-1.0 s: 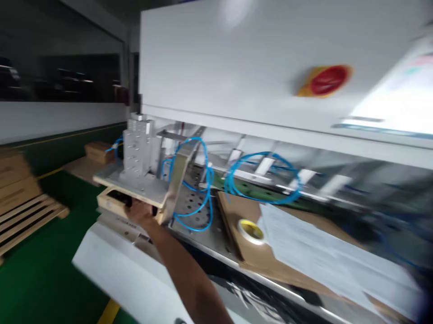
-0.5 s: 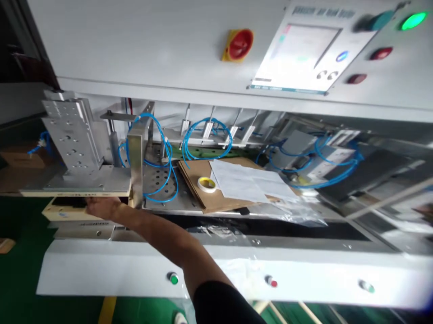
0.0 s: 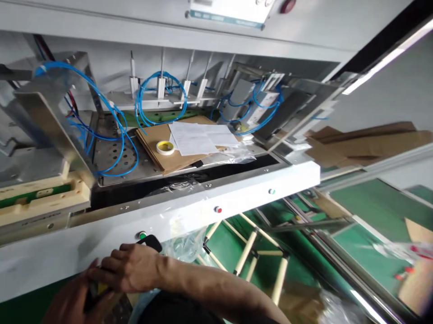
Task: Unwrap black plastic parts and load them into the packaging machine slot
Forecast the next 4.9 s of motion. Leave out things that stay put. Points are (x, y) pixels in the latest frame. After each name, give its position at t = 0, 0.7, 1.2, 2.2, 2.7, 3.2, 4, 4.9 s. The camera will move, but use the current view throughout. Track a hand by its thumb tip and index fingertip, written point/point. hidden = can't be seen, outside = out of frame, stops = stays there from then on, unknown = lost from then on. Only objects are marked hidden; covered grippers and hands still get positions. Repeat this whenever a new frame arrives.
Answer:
black plastic panel: (125, 265) (142, 217) (161, 210) (181, 205) (182, 205) (178, 205) stops
left hand: (104, 288)/(95, 267) (145, 232)/(127, 229) (156, 223)/(140, 215) (168, 213)/(163, 201) (168, 212)/(164, 201) (144, 208)/(137, 199) (152, 218)/(151, 220) (147, 209)/(145, 207)
right hand: (103, 283)/(97, 275) (168, 211)/(170, 193) (182, 226)/(179, 217) (185, 226)/(180, 222) (185, 226)/(180, 222) (189, 222)/(185, 221) (211, 213)/(200, 206) (201, 200)/(198, 190)

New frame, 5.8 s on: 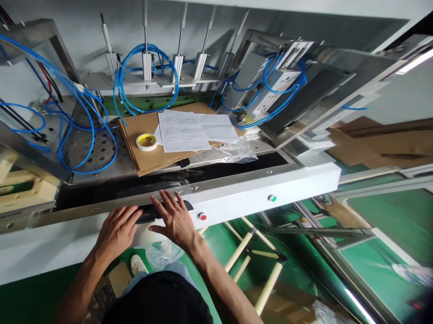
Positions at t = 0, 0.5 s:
left hand: (134, 220)/(144, 211) (136, 216)/(139, 201)
right hand: (148, 227)/(151, 197) (151, 213)/(149, 201)

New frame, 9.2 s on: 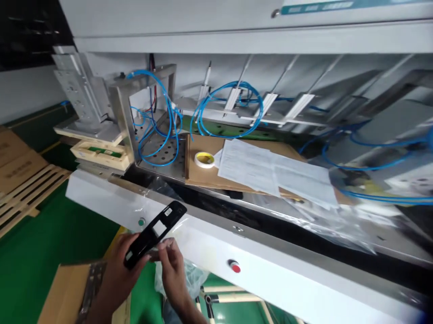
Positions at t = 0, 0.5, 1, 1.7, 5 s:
black plastic panel: (156, 234) (194, 220) (184, 216) (199, 203) (99, 143)
left hand: (144, 252)/(138, 233) (176, 233)/(176, 216) (174, 209)/(177, 212) (179, 199)/(181, 203) (116, 219)/(121, 220)
right hand: (161, 243)/(158, 248) (196, 233)/(190, 239) (191, 228)/(185, 233) (195, 247)/(184, 252) (100, 166)/(102, 152)

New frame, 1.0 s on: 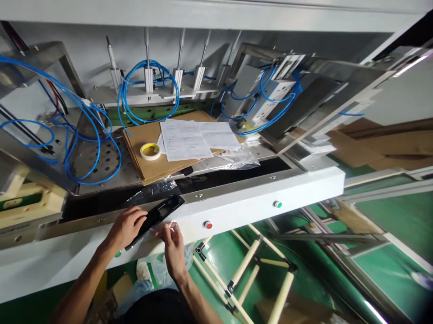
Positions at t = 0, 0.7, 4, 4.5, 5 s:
black plastic panel: (156, 219) (162, 198) outside outside outside
left hand: (143, 214)/(148, 214) (143, 202)/(146, 204) (82, 269)/(91, 262) (116, 268)/(109, 253) (126, 272)/(111, 261)
right hand: (165, 222)/(163, 228) (176, 234)/(169, 243) (6, 230)/outside (189, 227)/(187, 215) (272, 214)/(280, 207)

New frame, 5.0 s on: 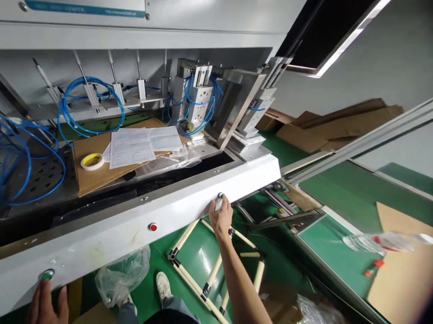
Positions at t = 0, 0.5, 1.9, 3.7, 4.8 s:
left hand: (66, 285)/(44, 274) (62, 280)/(46, 269) (65, 202)/(70, 203) outside outside
right hand: (213, 200)/(221, 193) (210, 200)/(217, 193) (125, 223)/(123, 194) outside outside

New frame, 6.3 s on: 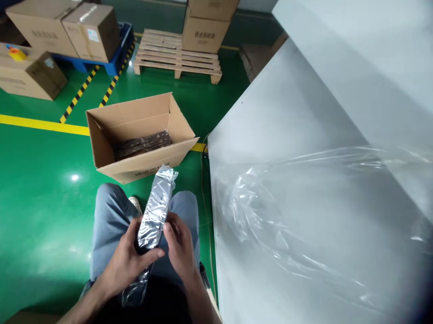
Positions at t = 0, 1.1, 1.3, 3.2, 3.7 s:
black plastic panel in clear sleeve: (151, 229) (166, 229) (166, 228) (184, 213) (179, 216)
left hand: (160, 244)/(151, 220) (159, 245)/(153, 237) (159, 245)/(153, 239) (155, 253)/(161, 252) (142, 222)/(147, 218)
right hand: (164, 221)/(158, 212) (195, 209)/(191, 208) (194, 208)/(190, 205) unknown

